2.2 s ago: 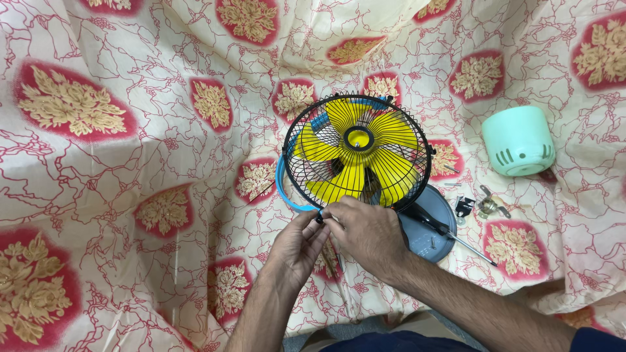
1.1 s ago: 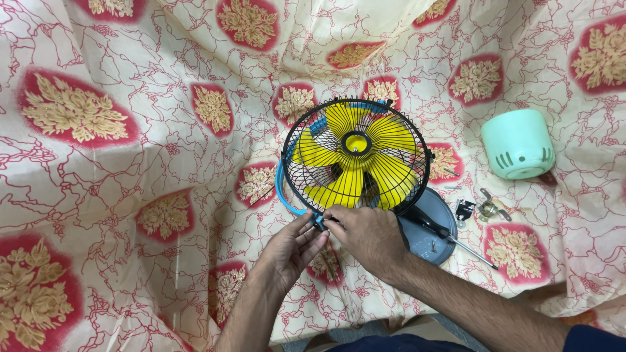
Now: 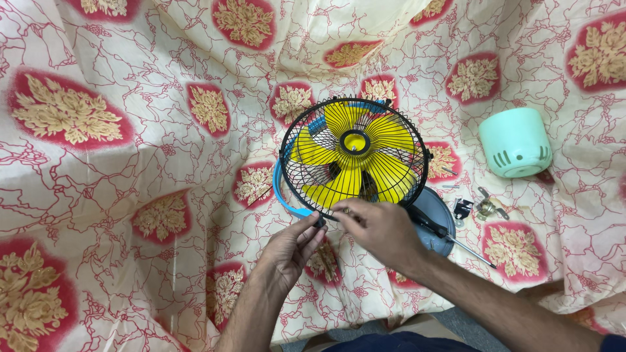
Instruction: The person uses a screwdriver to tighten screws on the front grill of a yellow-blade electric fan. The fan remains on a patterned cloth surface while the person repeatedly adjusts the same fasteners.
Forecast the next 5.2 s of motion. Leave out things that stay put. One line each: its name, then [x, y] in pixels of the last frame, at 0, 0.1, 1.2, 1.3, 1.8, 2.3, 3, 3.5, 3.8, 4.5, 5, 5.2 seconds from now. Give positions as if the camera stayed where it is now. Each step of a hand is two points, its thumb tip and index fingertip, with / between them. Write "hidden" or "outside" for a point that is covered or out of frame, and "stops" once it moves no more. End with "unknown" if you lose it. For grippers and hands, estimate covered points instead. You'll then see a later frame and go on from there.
small metal screw: hidden hidden hidden hidden hidden [457, 173] [323, 220] stops
right hand: [340, 218]/[337, 209] [365, 203]/[361, 195] [463, 193]/[464, 193] [460, 203]/[463, 197] [451, 207]/[462, 206] [469, 173]/[468, 172] [330, 225]/[327, 218] [326, 223]/[328, 222] [324, 220]/[327, 227] [327, 223]/[333, 222] [323, 228]/[330, 222] [325, 229]/[333, 224]

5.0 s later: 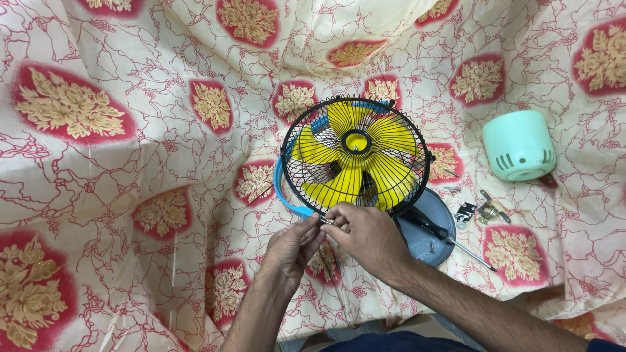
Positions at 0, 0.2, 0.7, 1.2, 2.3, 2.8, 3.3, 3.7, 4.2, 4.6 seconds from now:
left hand: [313, 216]/[315, 222] [311, 213]/[314, 221] [310, 217]/[314, 219] [296, 209]/[307, 217] [305, 211]/[310, 218] [303, 209]/[310, 217] [308, 208]/[313, 215] stops
right hand: [324, 228]/[332, 222] [326, 229]/[334, 224] [322, 222]/[331, 225] [324, 224]/[328, 219] [316, 216]/[326, 224] [318, 221]/[328, 219] [314, 216]/[323, 220] [316, 215]/[327, 219] [323, 218]/[332, 219] [323, 221]/[332, 215]

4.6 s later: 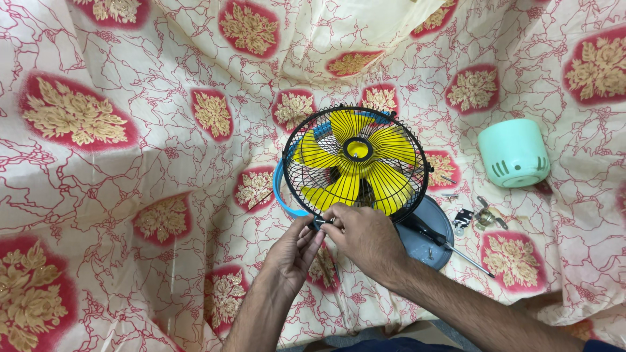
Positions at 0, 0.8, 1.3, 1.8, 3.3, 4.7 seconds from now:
right hand: [323, 227]/[332, 222] [324, 226]/[334, 226] [321, 224]/[333, 228] [320, 226]/[329, 224] [322, 227]/[335, 228] [391, 194]/[398, 209]

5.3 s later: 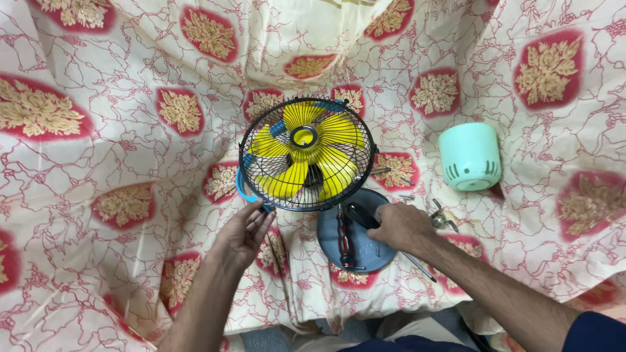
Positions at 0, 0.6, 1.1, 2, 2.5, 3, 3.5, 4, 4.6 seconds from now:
black-handled screwdriver: [393, 240] [366, 213] [337, 214] [332, 217] [329, 219] [333, 220] [331, 220] [328, 221] [329, 226]
right hand: [372, 236]/[383, 228] [392, 207]/[382, 196] [374, 218]/[360, 207] [354, 236]/[354, 219] [353, 235]/[352, 220] [355, 234]/[355, 224] [355, 223]/[358, 231] [339, 229]/[350, 233] [330, 219]/[354, 240]

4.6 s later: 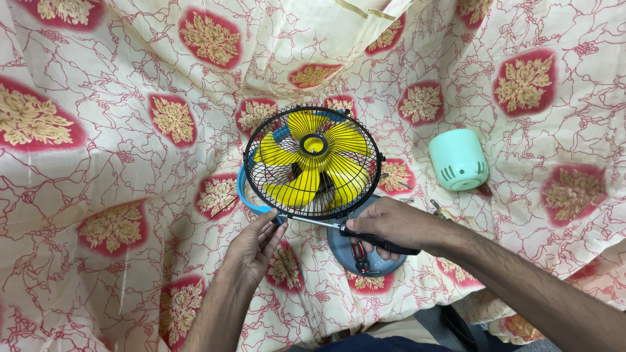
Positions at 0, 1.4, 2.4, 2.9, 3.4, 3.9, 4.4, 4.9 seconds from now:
black-handled screwdriver: [352, 232] [345, 233] [347, 231] [347, 228] [345, 226] [342, 223] [348, 235] [346, 234]
right hand: [347, 226]/[370, 246] [341, 241]/[358, 243] [342, 242]/[355, 237] [345, 236]/[359, 231] [343, 233]/[361, 231] [340, 225]/[359, 231] [338, 230]/[354, 244] [336, 228]/[353, 245]

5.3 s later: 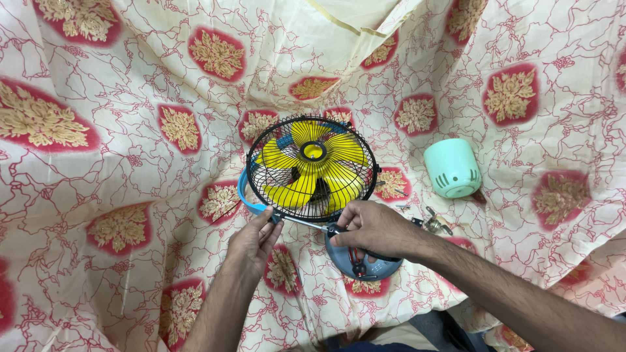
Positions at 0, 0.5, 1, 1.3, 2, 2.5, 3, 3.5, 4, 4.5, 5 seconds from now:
black-handled screwdriver: [340, 232] [380, 226] [376, 224] [380, 221] [375, 213] [378, 210] [379, 208] [379, 204] [377, 210] [386, 210] [401, 207]
small blue plastic clip: [276, 218] [297, 237] [351, 219] [353, 219] [359, 217] [360, 215] [361, 209] [363, 217] [359, 213] [366, 215] [382, 211]
small metal screw: [281, 216] [301, 237] hidden hidden hidden hidden hidden hidden hidden hidden hidden
left hand: [271, 210]/[271, 218] [293, 231]/[291, 235] [346, 219]/[346, 222] [356, 226]/[356, 229] [360, 216]/[358, 226] [366, 217]/[354, 229] [366, 215]/[362, 197] [362, 209]/[350, 234] [352, 206]/[358, 231] [370, 214]/[364, 213] [388, 209]/[387, 211]
right hand: [336, 242]/[345, 231] [356, 235]/[363, 242] [358, 227]/[359, 238] [363, 236]/[366, 239] [363, 225]/[364, 226] [365, 221]/[365, 223] [366, 218]/[367, 225] [367, 218]/[369, 220] [364, 219]/[368, 217] [374, 221]/[372, 224] [390, 218]/[388, 222]

